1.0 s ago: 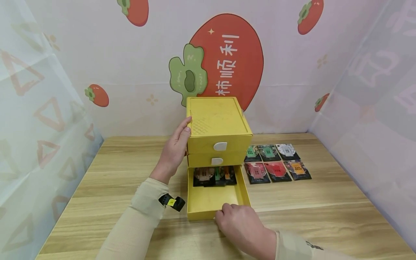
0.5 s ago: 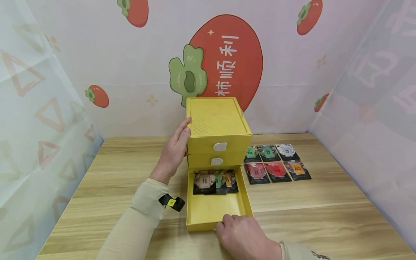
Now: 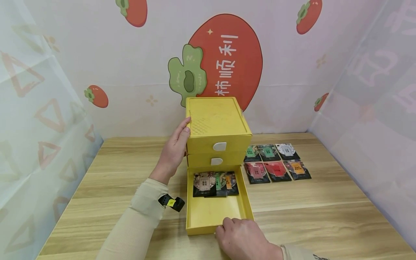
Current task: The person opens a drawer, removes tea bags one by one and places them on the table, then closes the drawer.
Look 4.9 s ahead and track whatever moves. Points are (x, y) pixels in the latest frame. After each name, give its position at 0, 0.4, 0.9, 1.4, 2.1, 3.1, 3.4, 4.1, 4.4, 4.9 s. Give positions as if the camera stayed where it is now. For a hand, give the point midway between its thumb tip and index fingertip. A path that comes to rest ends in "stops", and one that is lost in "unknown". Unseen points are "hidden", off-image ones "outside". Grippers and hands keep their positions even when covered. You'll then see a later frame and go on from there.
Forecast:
beige-label tea bag: (204, 184) (204, 184) (204, 184) (204, 184) (204, 184) (204, 184) (195, 181) stops
right hand: (216, 248) (217, 247) (221, 245) (216, 223) (221, 189) (214, 192) (210, 190) (200, 187) stops

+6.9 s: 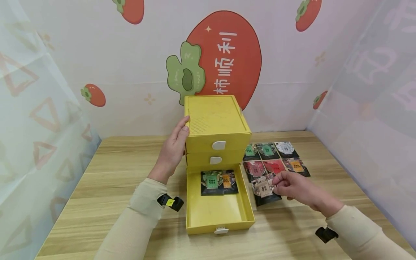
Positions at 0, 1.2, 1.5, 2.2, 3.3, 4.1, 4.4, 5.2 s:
green-label tea bag: (212, 182) (212, 182) (212, 182) (212, 182) (212, 182) (212, 182) (205, 181) (201, 181)
right hand: (271, 189) (273, 197) (273, 197) (273, 197) (261, 182) (217, 189) (213, 189) (206, 189)

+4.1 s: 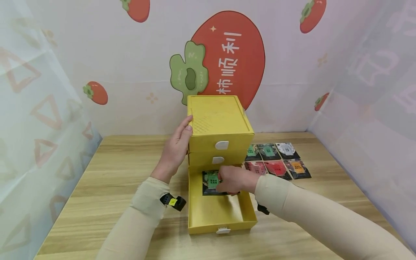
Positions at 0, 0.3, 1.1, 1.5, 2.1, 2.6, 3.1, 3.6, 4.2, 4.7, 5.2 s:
green-label tea bag: (213, 182) (213, 182) (210, 182) (209, 183) (207, 185) (204, 187) (209, 185) (231, 181) (268, 170) (288, 176) (293, 188)
right hand: (220, 188) (216, 189) (209, 189) (212, 191) (210, 193) (208, 188) (216, 184) (239, 179) (277, 170) (295, 178) (297, 189)

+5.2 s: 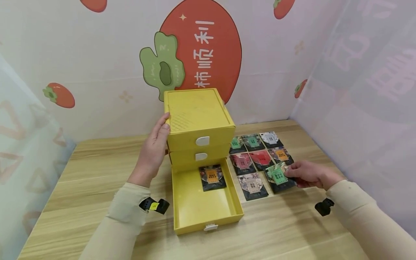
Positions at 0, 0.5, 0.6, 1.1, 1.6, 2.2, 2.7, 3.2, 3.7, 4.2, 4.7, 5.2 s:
right hand: (283, 178) (282, 185) (282, 185) (280, 184) (280, 184) (280, 184) (276, 185) (276, 186) (275, 175) (238, 171) (213, 182) (208, 184)

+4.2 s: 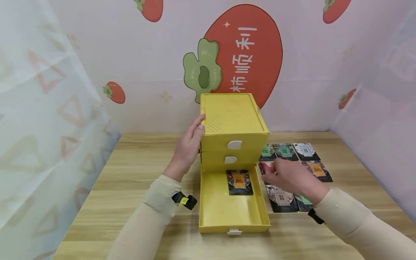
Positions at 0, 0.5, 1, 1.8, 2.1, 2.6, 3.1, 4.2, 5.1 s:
orange-label tea bag: (239, 182) (239, 182) (236, 183) (234, 185) (231, 187) (231, 190) (240, 185) (282, 167) (325, 175)
right hand: (267, 181) (240, 187) (235, 188) (230, 187) (229, 188) (229, 180) (244, 187) (286, 170) (330, 179)

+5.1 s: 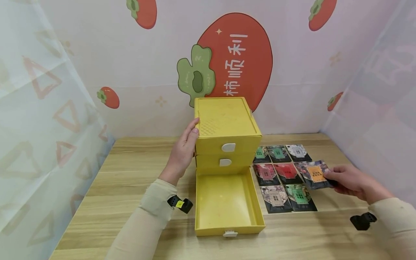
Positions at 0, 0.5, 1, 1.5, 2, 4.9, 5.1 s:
orange-label tea bag: (316, 174) (321, 185) (325, 195) stops

